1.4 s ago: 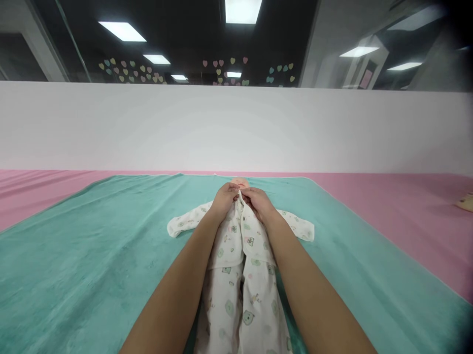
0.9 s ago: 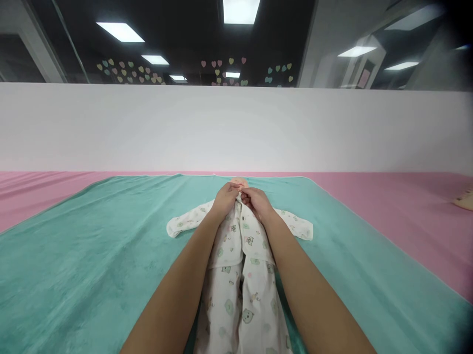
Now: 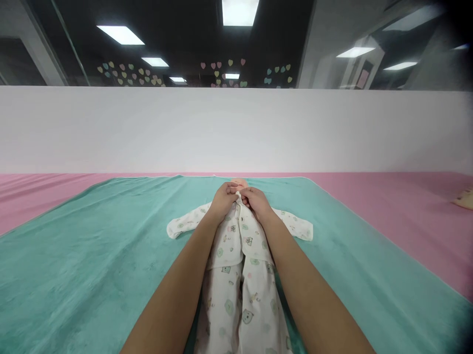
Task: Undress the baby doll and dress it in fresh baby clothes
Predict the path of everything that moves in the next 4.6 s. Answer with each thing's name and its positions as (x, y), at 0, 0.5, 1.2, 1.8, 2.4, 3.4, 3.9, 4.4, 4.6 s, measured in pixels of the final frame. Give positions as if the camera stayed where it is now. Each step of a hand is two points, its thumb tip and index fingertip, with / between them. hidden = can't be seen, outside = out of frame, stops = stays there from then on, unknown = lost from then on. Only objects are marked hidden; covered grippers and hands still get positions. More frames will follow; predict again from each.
left hand: (238, 198)/(239, 187) (238, 197)/(239, 189) (236, 198)/(239, 193) (236, 195)/(240, 194) (236, 196)/(240, 193) (235, 196)/(237, 195) (236, 216)/(238, 207) (235, 217)/(239, 210) (236, 212)/(239, 213)
right hand: (241, 193)/(243, 196) (241, 194)/(244, 196) (242, 190)/(241, 194) (241, 195)/(242, 197) (242, 195)/(242, 195) (245, 199)/(244, 193) (245, 223)/(241, 207) stops

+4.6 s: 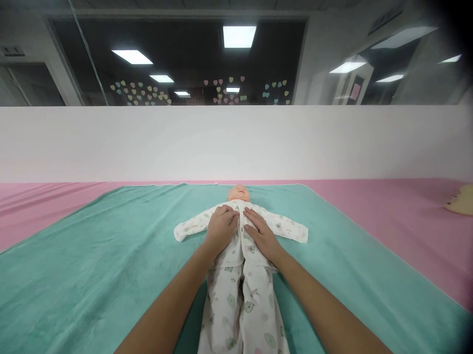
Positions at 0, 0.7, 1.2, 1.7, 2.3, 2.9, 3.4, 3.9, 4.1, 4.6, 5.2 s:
left hand: (237, 215)/(240, 217) (240, 212)/(240, 212) (238, 212)/(239, 210) (240, 213)/(238, 210) (236, 214)/(239, 211) (236, 229)/(239, 230) (241, 234)/(244, 226) (239, 228)/(241, 228) (245, 238)/(243, 225) (243, 237)/(241, 230) (241, 236)/(242, 231)
right hand: (247, 226)/(244, 211) (249, 223)/(243, 212) (248, 224)/(242, 215) (248, 224)/(242, 215) (248, 225)/(241, 214) (254, 226)/(246, 220) (259, 230)/(248, 230) (256, 228)/(244, 228) (257, 229)/(245, 229) stops

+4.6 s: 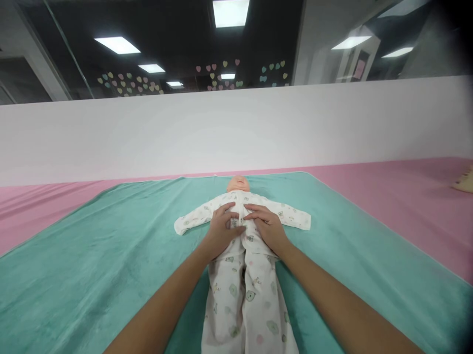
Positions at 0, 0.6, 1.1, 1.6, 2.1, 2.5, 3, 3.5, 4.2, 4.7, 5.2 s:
left hand: (243, 227)/(241, 220) (242, 227)/(243, 222) (242, 224)/(239, 222) (240, 223)/(240, 224) (240, 221)/(239, 224) (241, 221)/(239, 223) (240, 223)/(237, 214) (240, 222)/(241, 219) (238, 221)/(239, 218) (238, 220)/(239, 218) (234, 220)/(241, 209)

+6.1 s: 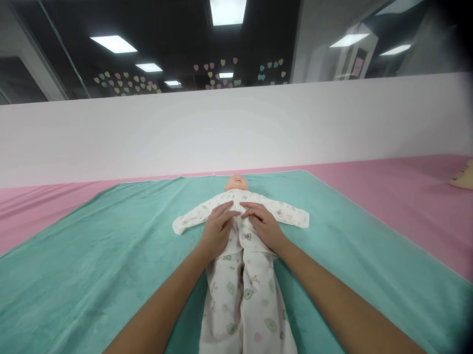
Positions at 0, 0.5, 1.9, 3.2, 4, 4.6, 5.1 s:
left hand: (232, 218)/(240, 212) (219, 212)/(219, 203) unknown
right hand: (253, 217)/(244, 219) (254, 210)/(250, 201) (274, 212)/(271, 200) (274, 211)/(270, 200) (272, 206)/(273, 200) (277, 205)/(280, 207) (275, 210)/(280, 201)

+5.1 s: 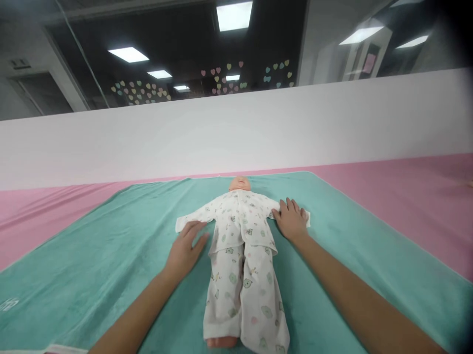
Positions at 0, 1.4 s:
right hand: (276, 209)/(281, 201) (284, 214)/(282, 204)

